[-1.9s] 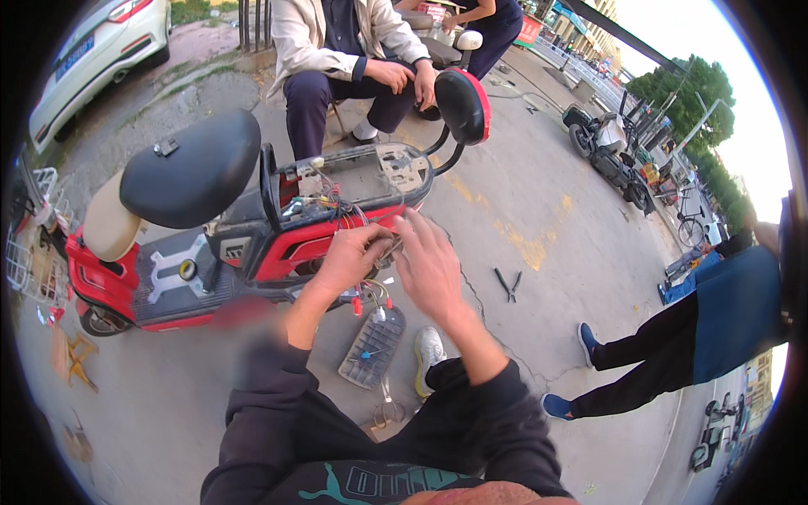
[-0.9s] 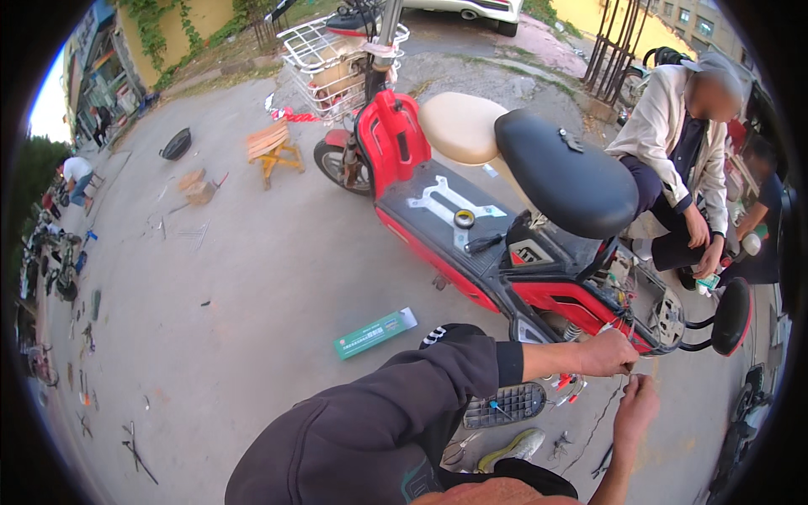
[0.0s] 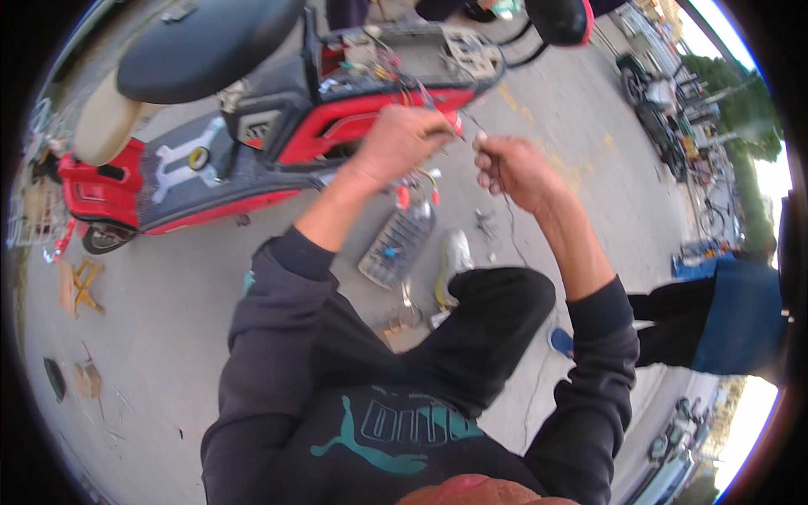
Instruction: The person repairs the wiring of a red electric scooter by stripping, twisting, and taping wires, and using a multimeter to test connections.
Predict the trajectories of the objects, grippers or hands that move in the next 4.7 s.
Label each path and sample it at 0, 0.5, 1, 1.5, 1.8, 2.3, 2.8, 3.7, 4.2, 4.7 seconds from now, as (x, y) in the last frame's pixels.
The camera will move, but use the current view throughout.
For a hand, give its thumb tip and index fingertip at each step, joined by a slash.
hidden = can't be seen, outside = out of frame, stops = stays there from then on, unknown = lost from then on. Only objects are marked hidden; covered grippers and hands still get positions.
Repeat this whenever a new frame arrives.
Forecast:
wire bundle with black connector: (436, 136) (438, 140) (418, 132) (419, 140) (413, 141) (410, 143) (415, 144) (422, 155) (421, 126) (418, 128)
metal scissors: (407, 307) (407, 307) (407, 307) (407, 307) (407, 307) (407, 307) (407, 307) (400, 308) (417, 310) (501, 153)
left hand: (449, 139)/(450, 128) (445, 139)/(451, 126) (412, 99)/(422, 96) (403, 113)/(406, 109) (407, 146)/(399, 114) (409, 139)/(399, 120) (407, 141)/(415, 125) (424, 138)/(436, 121) (428, 105)/(433, 94) (425, 104)/(431, 98)
right hand: (482, 134)/(470, 155) (474, 144)/(469, 125) (439, 126)/(423, 129) (423, 148)/(416, 147) (414, 153)/(414, 153) (414, 154)/(415, 152) (433, 146)/(437, 139) (378, 337)/(392, 323) (408, 314)/(418, 320) (470, 168)/(477, 135)

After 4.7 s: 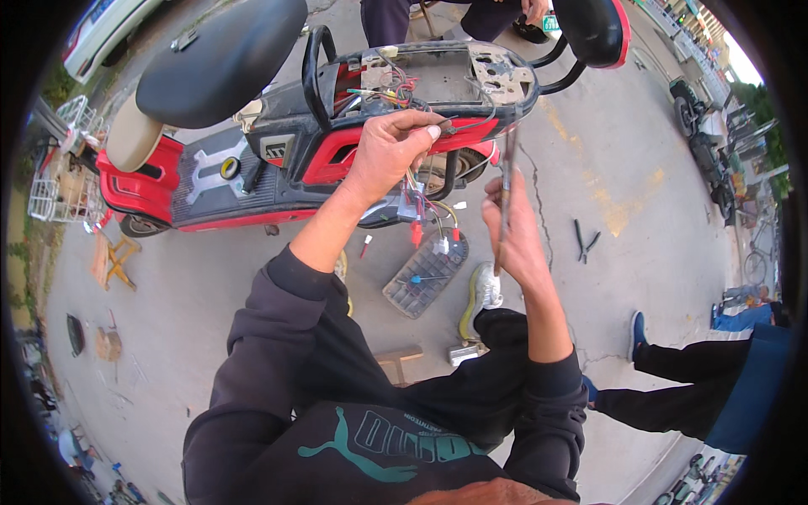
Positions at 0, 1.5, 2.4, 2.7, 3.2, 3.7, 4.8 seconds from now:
wire bundle with black connector: (429, 158) (431, 163) (427, 165) (442, 176) (445, 176) (448, 184) (437, 183)
metal scissors: (506, 196) (463, 167) (545, 219) (436, 349) (434, 364) stops
left hand: (436, 131)/(445, 124) (440, 140)/(443, 141) (429, 139)/(432, 139) (459, 154)/(460, 148) (448, 162)/(455, 150) (441, 171)/(454, 160) (432, 172)/(442, 166)
right hand: (489, 203)/(500, 164) (458, 192)/(471, 154) (514, 223)/(530, 212) (438, 338)/(444, 333) (466, 169)/(467, 149) (465, 181)/(469, 171) (459, 197)/(466, 181)

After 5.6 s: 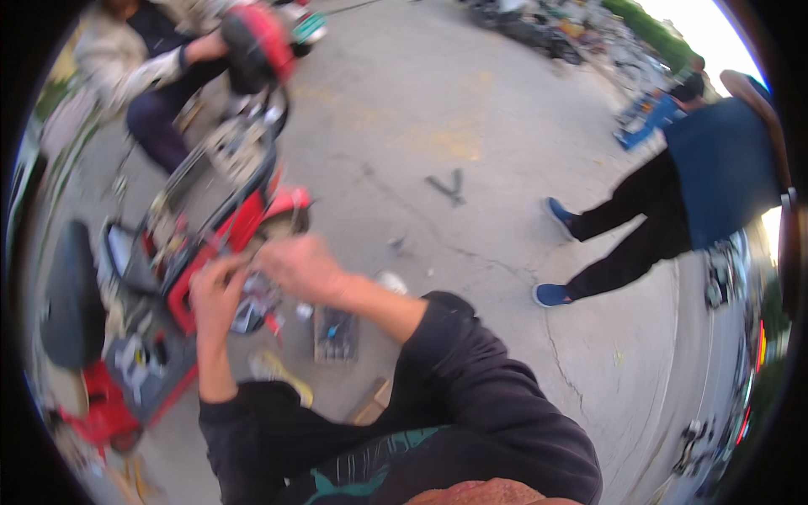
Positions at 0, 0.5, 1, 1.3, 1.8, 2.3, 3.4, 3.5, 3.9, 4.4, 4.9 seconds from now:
wire bundle with black connector: (252, 278) (245, 267) (248, 264) (249, 260) (247, 263) (246, 266) (246, 265) (247, 265) (250, 261) stops
left hand: (246, 264)/(247, 253) (222, 256)/(226, 242) (239, 257)/(228, 239) (246, 255)/(224, 236) (245, 262)/(219, 238) (239, 267)/(217, 241) (237, 262)/(228, 242) (238, 261)/(230, 242) (239, 257)/(232, 239) (248, 263)/(236, 238) (249, 265)/(236, 241)
right hand: (261, 268)/(269, 261) (271, 269)/(273, 265) (271, 280)/(270, 273) (271, 282)/(269, 275) (242, 241)/(241, 241) (236, 236)/(238, 244) (243, 253)/(243, 247) (248, 265)/(246, 248) (255, 266)/(254, 246) stops

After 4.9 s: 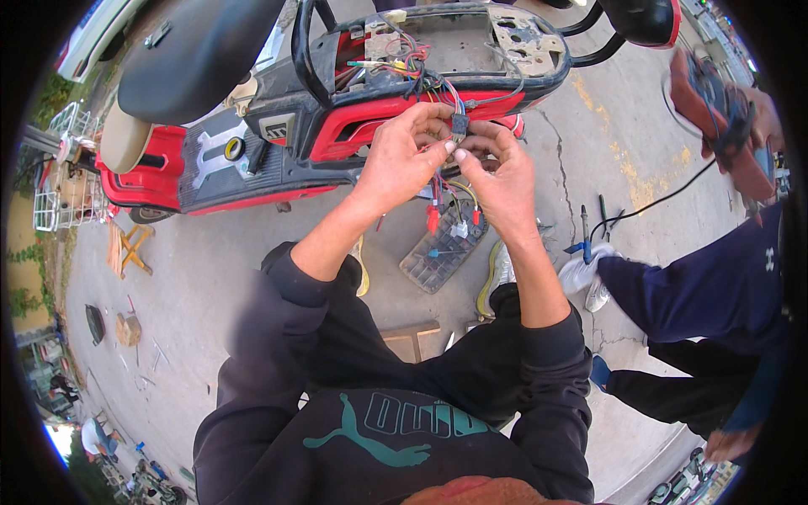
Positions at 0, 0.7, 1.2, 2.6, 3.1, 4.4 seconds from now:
left hand: (452, 148)/(452, 116) (445, 146)/(448, 105) (449, 150)/(451, 109) (447, 148)/(446, 113) (435, 142)/(451, 134) (446, 145)/(448, 134)
right hand: (459, 150)/(468, 127) (456, 133)/(454, 126) (466, 121)/(459, 112) (461, 119)/(454, 115) (462, 118)/(456, 111) (456, 152)/(458, 140)

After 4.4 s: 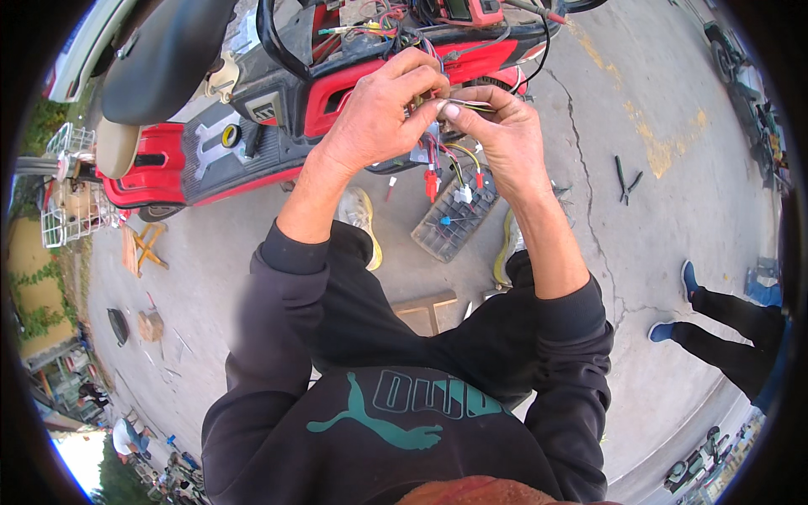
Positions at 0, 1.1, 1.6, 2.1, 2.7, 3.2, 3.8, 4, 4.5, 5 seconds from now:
wire bundle with black connector: (442, 111) (450, 169) (438, 109) (450, 116) (440, 109) (434, 108) (434, 110) (437, 114) (441, 120) (438, 125)
metal scissors: (468, 311) (463, 321) (475, 309) (498, 284) (432, 364) (459, 342) (478, 129) (466, 115) (468, 120) (466, 126)
left hand: (436, 105)/(437, 93) (438, 80)/(437, 62) (439, 92)/(440, 77) (458, 88)/(463, 79) (446, 75)/(453, 70) (431, 71)/(438, 65) (435, 68)/(445, 67) (442, 71)/(449, 70) (455, 82)/(463, 80) (451, 82)/(456, 79)
right hand: (448, 111)/(450, 99) (464, 332)/(465, 334) (464, 312)/(464, 315) (510, 257)/(515, 254) (442, 357)/(408, 349) (477, 350)/(457, 331) (488, 154)/(518, 112) (480, 150)/(503, 106) (481, 149)/(498, 102) (486, 156)/(496, 108)

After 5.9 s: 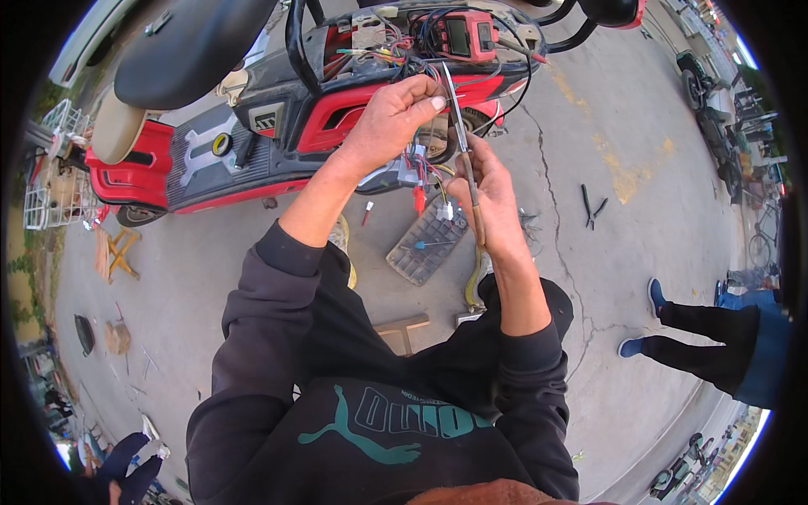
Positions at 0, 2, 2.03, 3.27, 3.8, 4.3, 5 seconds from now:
wire bundle with black connector: (432, 136) hidden hidden (438, 213) stops
red multimeter with leads: (466, 37) outside outside hidden (766, 171) hidden hidden
left hand: (445, 102)/(451, 104) outside/(659, 474) outside/(613, 464) (152, 286)/(155, 266) (363, 398)/(366, 387) (347, 262)/(346, 258) (350, 273)/(346, 266)

